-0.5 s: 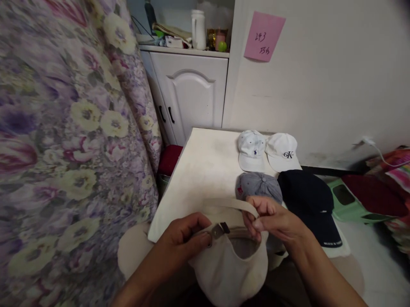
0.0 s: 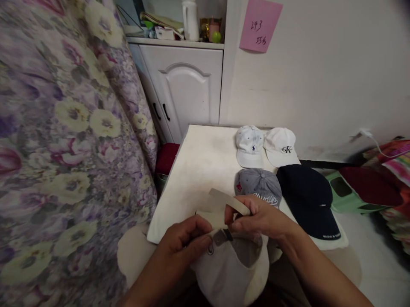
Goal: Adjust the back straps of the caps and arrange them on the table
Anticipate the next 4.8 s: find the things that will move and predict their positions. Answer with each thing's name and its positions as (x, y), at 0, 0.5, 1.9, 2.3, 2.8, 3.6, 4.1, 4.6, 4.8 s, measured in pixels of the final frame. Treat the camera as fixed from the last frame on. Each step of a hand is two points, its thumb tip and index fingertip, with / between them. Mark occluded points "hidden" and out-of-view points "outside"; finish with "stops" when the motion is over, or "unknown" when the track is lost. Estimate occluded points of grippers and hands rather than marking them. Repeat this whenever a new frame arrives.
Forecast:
beige baseball cap: (231, 260) (232, 265) (226, 267) (225, 270) (225, 268) (221, 270) (221, 271) (215, 265) (215, 265)
left hand: (214, 236)/(210, 244) (220, 234)/(216, 243) (205, 246)/(204, 243) (205, 243)/(201, 241) (205, 243)/(206, 239) (203, 250)/(206, 253) (200, 279)/(205, 270) (188, 249)/(197, 246) (185, 244)/(196, 244)
right hand: (233, 231)/(230, 225) (223, 245)/(224, 233) (226, 214)/(226, 227) (218, 235)/(222, 241) (221, 239)/(224, 244) (219, 246)/(223, 249) (215, 230)/(220, 239) (208, 227)/(211, 234) (205, 227)/(208, 231)

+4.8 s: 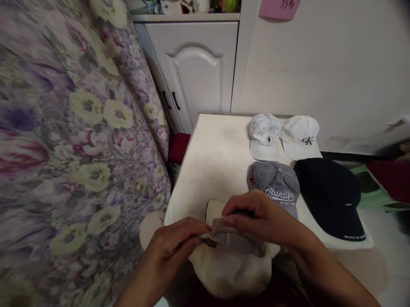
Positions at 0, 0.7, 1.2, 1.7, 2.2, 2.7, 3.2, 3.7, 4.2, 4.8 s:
beige baseball cap: (233, 263) (234, 266) (232, 263) (232, 261) (231, 261) (230, 259) (231, 260) (235, 259) (245, 261) (254, 259)
left hand: (201, 237)/(211, 238) (211, 244)/(209, 246) (214, 241)/(211, 240) (217, 239)/(213, 237) (217, 236)/(213, 237) (217, 232)/(213, 233) (219, 235)/(216, 233) (225, 232)/(219, 232) (234, 233)/(227, 236) (242, 230)/(235, 234)
right hand: (222, 225)/(225, 229) (225, 223)/(229, 227) (221, 230)/(227, 232) (222, 232)/(228, 238) (222, 231)/(229, 237) (225, 232)/(230, 236) (229, 233)/(233, 238) (231, 231)/(230, 235) (239, 233)/(239, 237) (246, 236)/(247, 233)

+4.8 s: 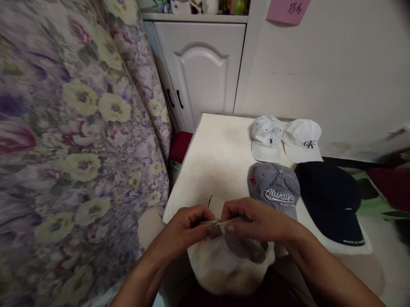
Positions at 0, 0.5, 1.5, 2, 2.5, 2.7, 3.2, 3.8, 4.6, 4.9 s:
beige baseball cap: (230, 259) (222, 257) (176, 255) (178, 258) (189, 258) (196, 258) (209, 260) (209, 259) (192, 262) (189, 262)
left hand: (221, 229)/(215, 233) (216, 224)/(210, 231) (174, 220)/(168, 226) (174, 221)/(170, 227) (182, 222)/(178, 228) (191, 225)/(185, 232) (205, 231)/(198, 236) (205, 223)/(198, 237) (191, 229)/(183, 241) (191, 230)/(182, 243)
right hand: (225, 235)/(227, 232) (217, 232)/(221, 230) (170, 224)/(179, 222) (175, 224)/(181, 222) (186, 222)/(193, 226) (194, 226)/(200, 229) (203, 231)/(211, 235) (207, 227)/(213, 235) (197, 233)/(205, 241) (193, 237)/(202, 243)

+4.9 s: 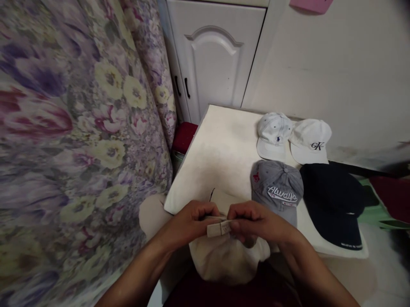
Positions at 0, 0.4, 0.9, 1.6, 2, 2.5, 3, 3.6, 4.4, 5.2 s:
beige baseball cap: (228, 251) (233, 250) (235, 249) (239, 246) (238, 246) (236, 248) (236, 249) (235, 247) (242, 242) (249, 242)
left hand: (228, 221)/(218, 233) (227, 218)/(227, 232) (231, 221)/(226, 231) (225, 205)/(230, 227) (226, 205)/(229, 229) (231, 227)/(225, 231) (233, 224)/(223, 232) (224, 205)/(227, 229) (234, 223)/(222, 229) (250, 236)/(233, 240)
right hand: (229, 228)/(235, 234) (235, 224)/(240, 233) (236, 223)/(244, 235) (233, 229)/(239, 229) (233, 229)/(239, 228) (240, 225)/(245, 232) (234, 231)/(237, 231) (230, 231)/(238, 230) (250, 221)/(254, 227) unknown

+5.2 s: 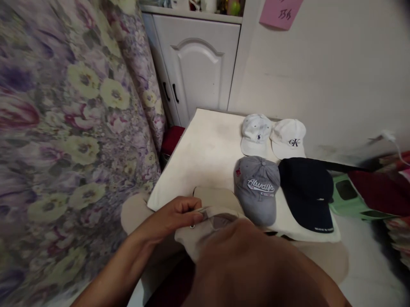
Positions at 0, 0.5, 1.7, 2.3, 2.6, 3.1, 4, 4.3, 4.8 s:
beige baseball cap: (208, 223) (224, 242) (226, 259) (228, 262) (227, 260) (221, 256) (220, 252) stops
left hand: (207, 217)/(194, 224) (213, 236)/(198, 235) (225, 250)/(214, 246) (218, 250)/(223, 241) (217, 238)/(221, 233) (204, 230)/(204, 234) (207, 238)/(208, 236) (212, 240)/(211, 235) (213, 238)/(213, 240)

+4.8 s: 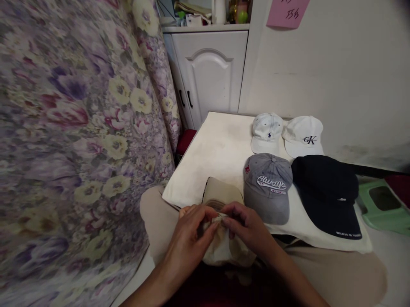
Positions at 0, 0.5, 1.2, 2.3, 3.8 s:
left hand: (216, 222)/(217, 224) (219, 224)/(219, 227) (215, 235)/(218, 224) (224, 232)/(224, 236) (227, 226)/(221, 232)
right hand: (222, 221)/(220, 217) (221, 227)/(223, 225) (229, 226)/(230, 224) (226, 232)/(230, 228) (229, 226)/(234, 228)

